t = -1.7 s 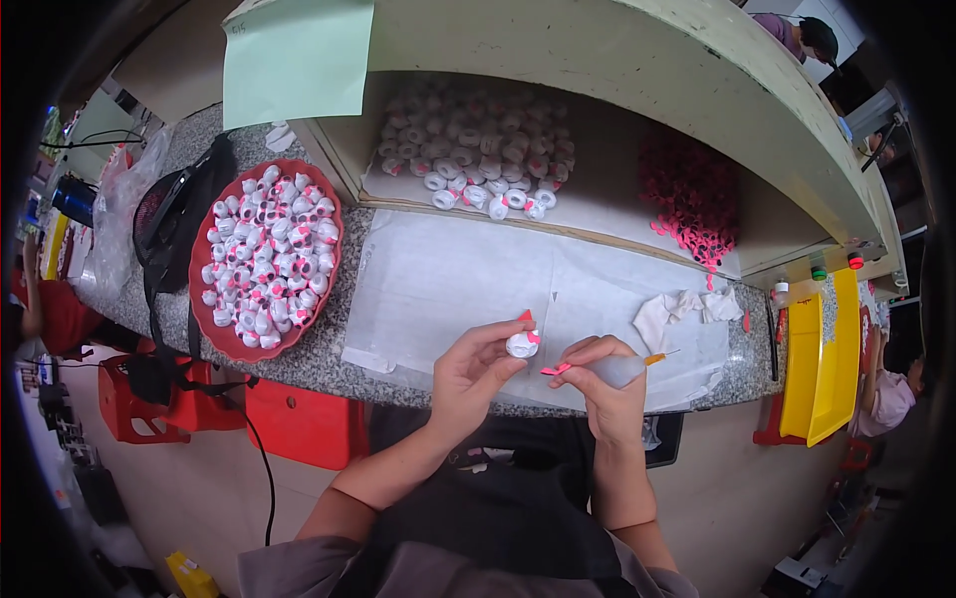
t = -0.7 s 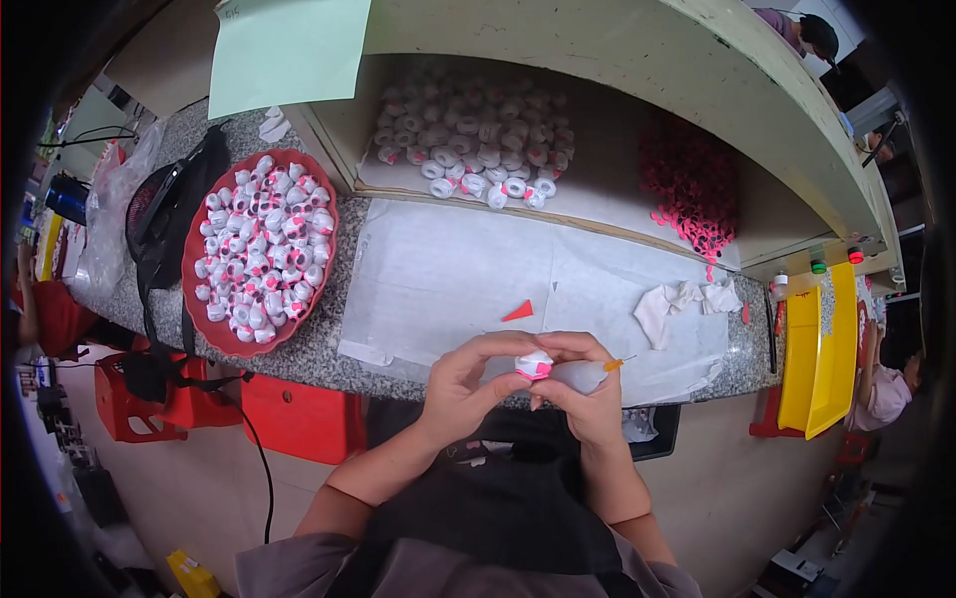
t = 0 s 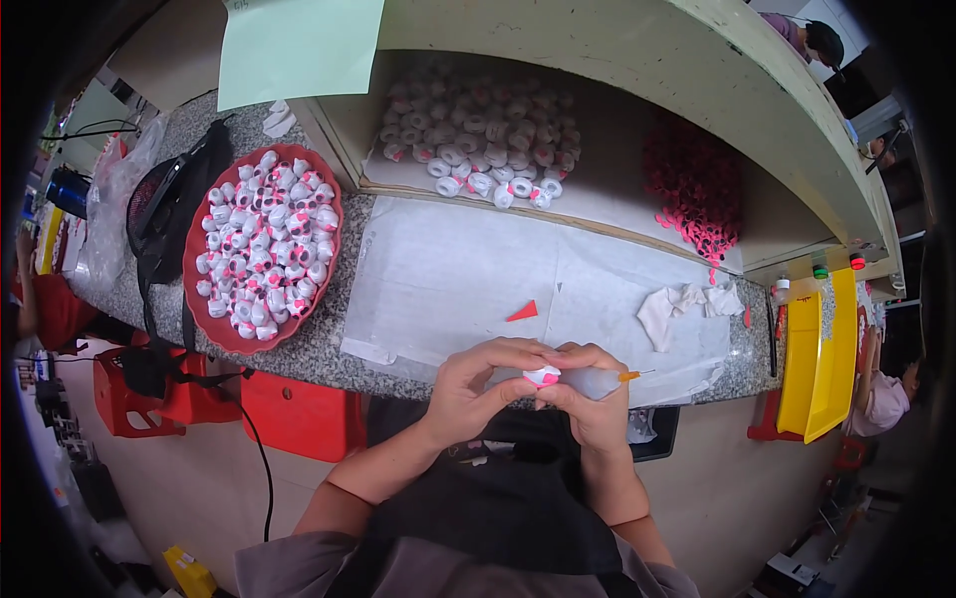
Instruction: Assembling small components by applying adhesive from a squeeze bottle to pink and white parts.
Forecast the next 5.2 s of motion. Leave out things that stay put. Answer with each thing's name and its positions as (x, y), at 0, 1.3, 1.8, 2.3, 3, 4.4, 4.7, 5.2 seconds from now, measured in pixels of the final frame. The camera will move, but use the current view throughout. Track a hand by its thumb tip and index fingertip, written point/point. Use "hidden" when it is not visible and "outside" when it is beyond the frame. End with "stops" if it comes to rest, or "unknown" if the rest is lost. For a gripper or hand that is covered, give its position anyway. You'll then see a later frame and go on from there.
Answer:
glue squeeze bottle: (593, 383) (580, 383) (585, 381) (547, 369) (635, 373) (608, 430) stops
white and pink toy head: (541, 375) (533, 366) (537, 372) (490, 361) hidden hidden hidden hidden
small pink plastic piece: (547, 381) (537, 372) (542, 378) (496, 366) hidden hidden hidden hidden
white and pink toy head: (539, 196) (539, 196) (539, 196) (539, 196) (550, 181) (546, 346) stops
left hand: (528, 389)/(535, 367) (518, 383)/(528, 355) (526, 391)/(533, 363) (471, 366)/(470, 347) (544, 216)/(547, 197) (542, 369)/(543, 324) unknown
right hand: (539, 392)/(546, 366) (534, 381)/(539, 353) (537, 389)/(543, 361) (511, 378)/(517, 334) (624, 384)/(639, 355) (567, 450)/(626, 429) stops

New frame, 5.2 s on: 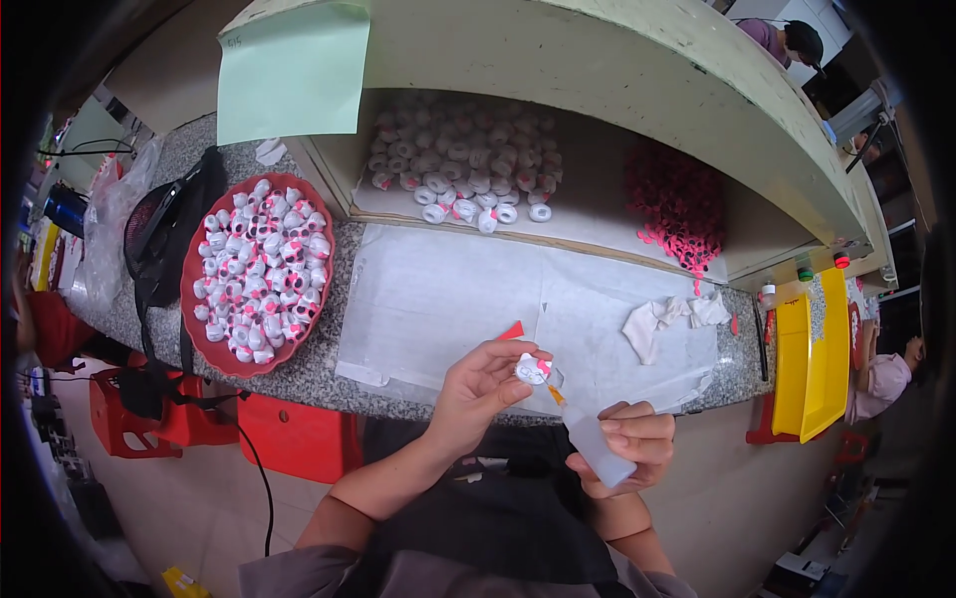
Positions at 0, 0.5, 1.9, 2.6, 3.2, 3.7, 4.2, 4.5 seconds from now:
glue squeeze bottle: (596, 444) (603, 444) (629, 414) (659, 261) (579, 369) (561, 381) (567, 380) (572, 380)
white and pink toy head: (533, 368) (535, 367) (512, 354) (490, 329) (512, 358) (509, 363) (522, 378) (525, 381)
small pink plastic piece: hidden hidden hidden hidden (516, 368) (516, 370) (526, 386) (530, 387)
left hand: (530, 389)/(531, 349) (531, 389)/(533, 350) (513, 378)/(514, 339) (491, 352)/(480, 313) (503, 373)/(510, 345) (501, 382)/(504, 350) (507, 392)/(511, 370) (511, 393)/(517, 371)
right hand: (558, 460)/(611, 443) (564, 460)/(615, 441) (595, 421)/(643, 401) (643, 261)/(648, 253) (531, 373)/(534, 365) (517, 388)/(530, 358) (514, 402)/(530, 372) (520, 401)/(530, 371)

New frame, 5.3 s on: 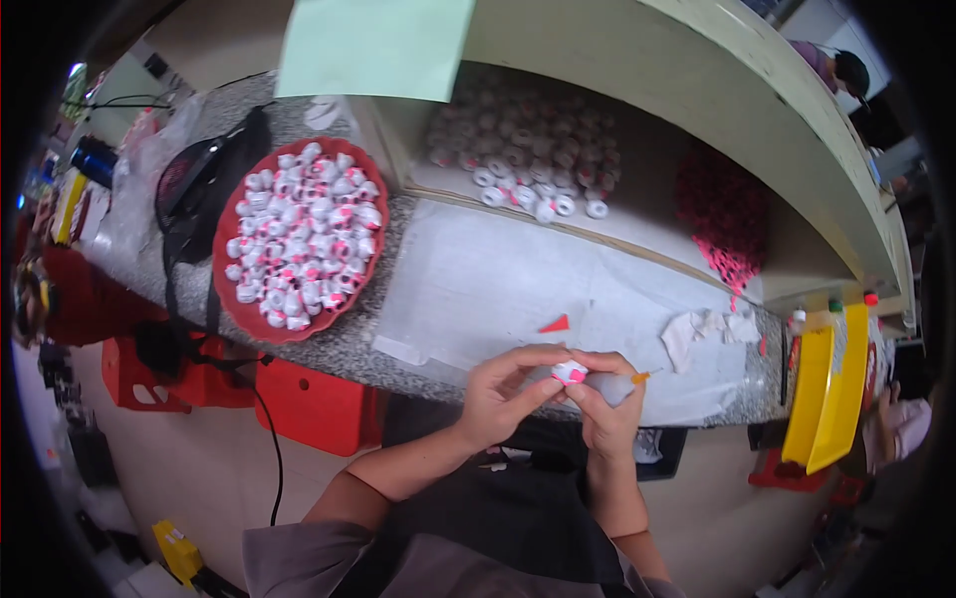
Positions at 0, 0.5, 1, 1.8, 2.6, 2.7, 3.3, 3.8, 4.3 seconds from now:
glue squeeze bottle: (612, 387) (622, 339) (125, 290) (817, 513) (857, 405) (859, 400) (872, 392) (885, 441) (628, 413)
white and pink toy head: (569, 372) (428, 346) (94, 312) (649, 343) (596, 261) (603, 258) (623, 260) (604, 299) (584, 386)
small pink plastic piece: (574, 378) (437, 352) (98, 319) (645, 344) hidden hidden hidden (600, 302) (586, 392)
black and yellow pliers: hidden (120, 264) (120, 244) (870, 456) (868, 381) (870, 377) (871, 365) hidden hidden
left hand: (557, 390)/(568, 359) (421, 375)/(416, 343) (98, 339)/(81, 319) (636, 352)/(645, 306) (596, 271)/(587, 241) (605, 266)/(597, 239) (625, 271)/(616, 246) (600, 312)/(594, 280) (576, 404)/(582, 371)
right hand: (571, 390)/(578, 360) (561, 349)/(562, 297) (107, 320)/(95, 265) (835, 509)/(839, 497) (868, 394)/(863, 398) (870, 386)/(865, 390) (871, 382)/(870, 385) (888, 423)/(889, 417) (589, 417)/(609, 374)

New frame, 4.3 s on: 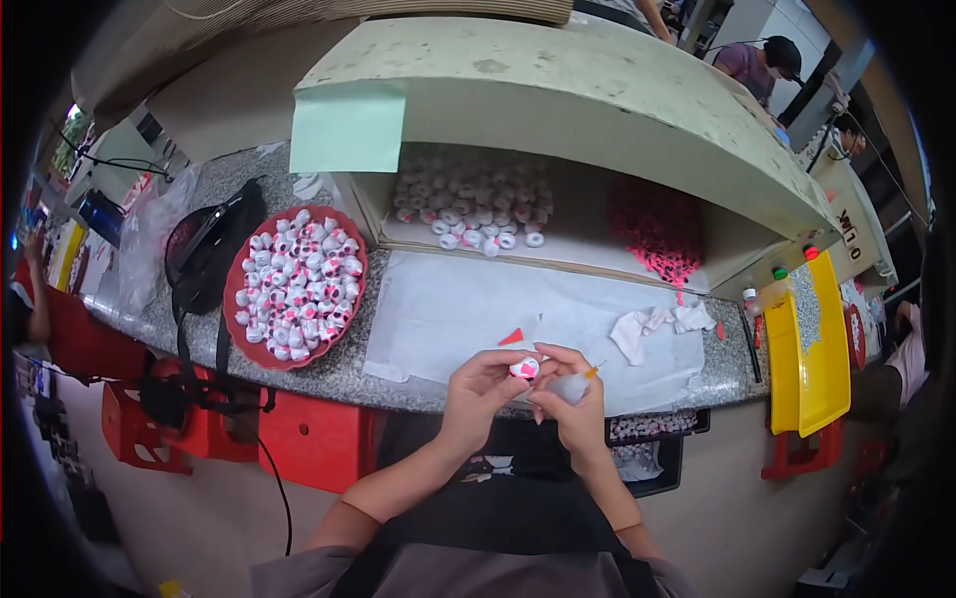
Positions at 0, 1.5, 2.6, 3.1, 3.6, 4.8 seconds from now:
glue squeeze bottle: (569, 387) (596, 372) (622, 303) (687, 309) (690, 277) (651, 341)
left hand: (520, 384)/(519, 356) (434, 248)/(430, 215) (574, 155)/(563, 132) unknown
right hand: (536, 396)/(545, 357) (570, 383)/(594, 332) (609, 312)/(621, 284) (670, 308)/(668, 291) (679, 280)/(674, 269) (642, 349)/(650, 319)

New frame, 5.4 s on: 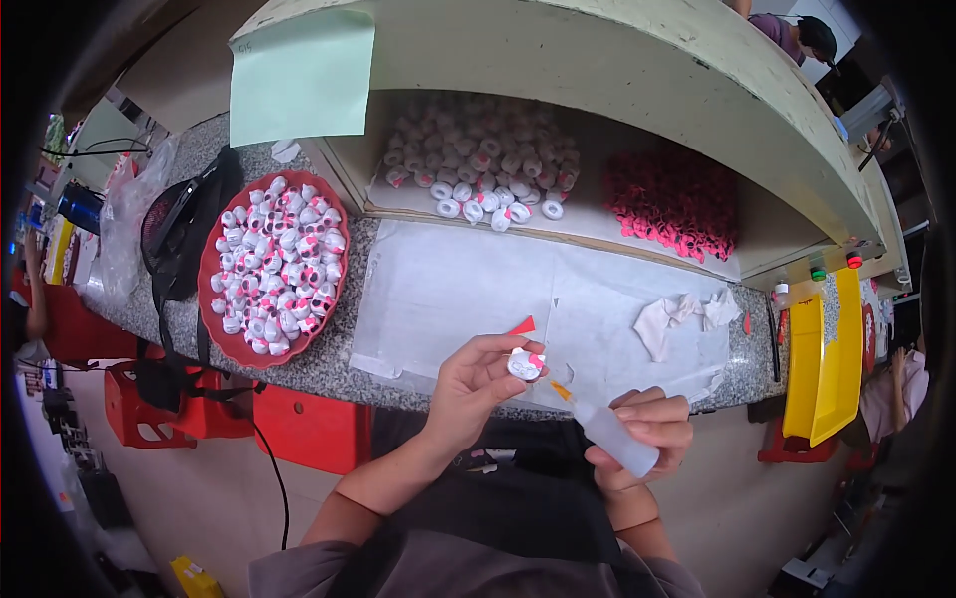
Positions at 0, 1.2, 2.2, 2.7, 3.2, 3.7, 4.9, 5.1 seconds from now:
glue squeeze bottle: (614, 438) (594, 447) (590, 448) (591, 447) (589, 445) (660, 273) (595, 382) (593, 383)
white and pink toy head: (526, 363) (524, 367) (528, 369) (528, 371) (526, 369) (489, 333) (532, 368) (535, 370)
left hand: (523, 385)/(521, 341) (521, 389)/(521, 347) (524, 391)/(524, 351) (525, 394)/(525, 352) (526, 391)/(529, 356) (490, 356)/(480, 317) (521, 381)/(525, 353) (522, 385)/(531, 360)
right hand: (582, 456)/(636, 427) (548, 465)/(612, 445) (544, 466)/(606, 445) (553, 462)/(606, 442) (545, 463)/(600, 441) (640, 283)/(654, 257) (550, 382)/(556, 378) (549, 381)/(559, 375)

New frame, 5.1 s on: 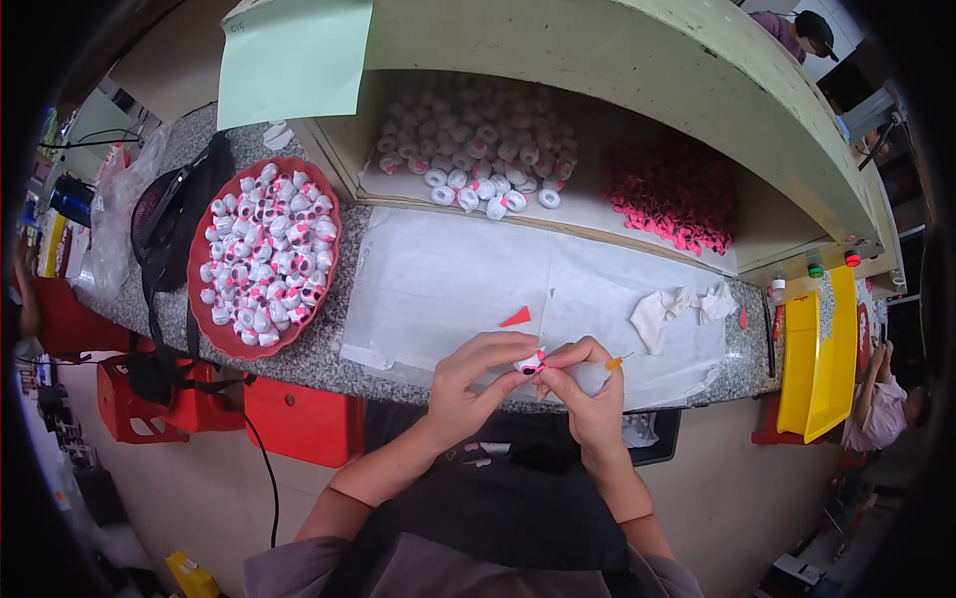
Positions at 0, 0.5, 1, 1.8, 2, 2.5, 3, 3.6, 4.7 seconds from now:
glue squeeze bottle: (590, 375) (582, 382) (583, 386) (587, 385) (585, 390) (619, 363) (628, 374) (658, 392) (604, 439)
white and pink toy head: (530, 362) (533, 374) (532, 379) (542, 382) (537, 390) hidden hidden hidden hidden
small pink plastic piece: (536, 369) (539, 380) (538, 384) (547, 386) (543, 394) hidden hidden hidden hidden
white and pink toy head: (548, 197) (548, 197) (548, 197) (548, 197) (548, 197) (548, 197) (542, 254) (531, 339) (537, 359)
left hand: (518, 376)/(527, 352) (519, 390)/(531, 361) (520, 390)/(529, 366) (530, 395)/(539, 366) (529, 406)/(538, 376) (308, 266)/(300, 232) (544, 204)/(557, 192) (527, 357)/(528, 321) (531, 379)/(535, 336)
right hand: (544, 373)/(555, 367) (533, 390)/(547, 363) (532, 393)/(545, 372) (540, 395)/(552, 368) (535, 405)/(550, 382) (582, 368)/(605, 316) (617, 389)/(624, 357) (658, 403)/(676, 377) (564, 457)/(621, 438)

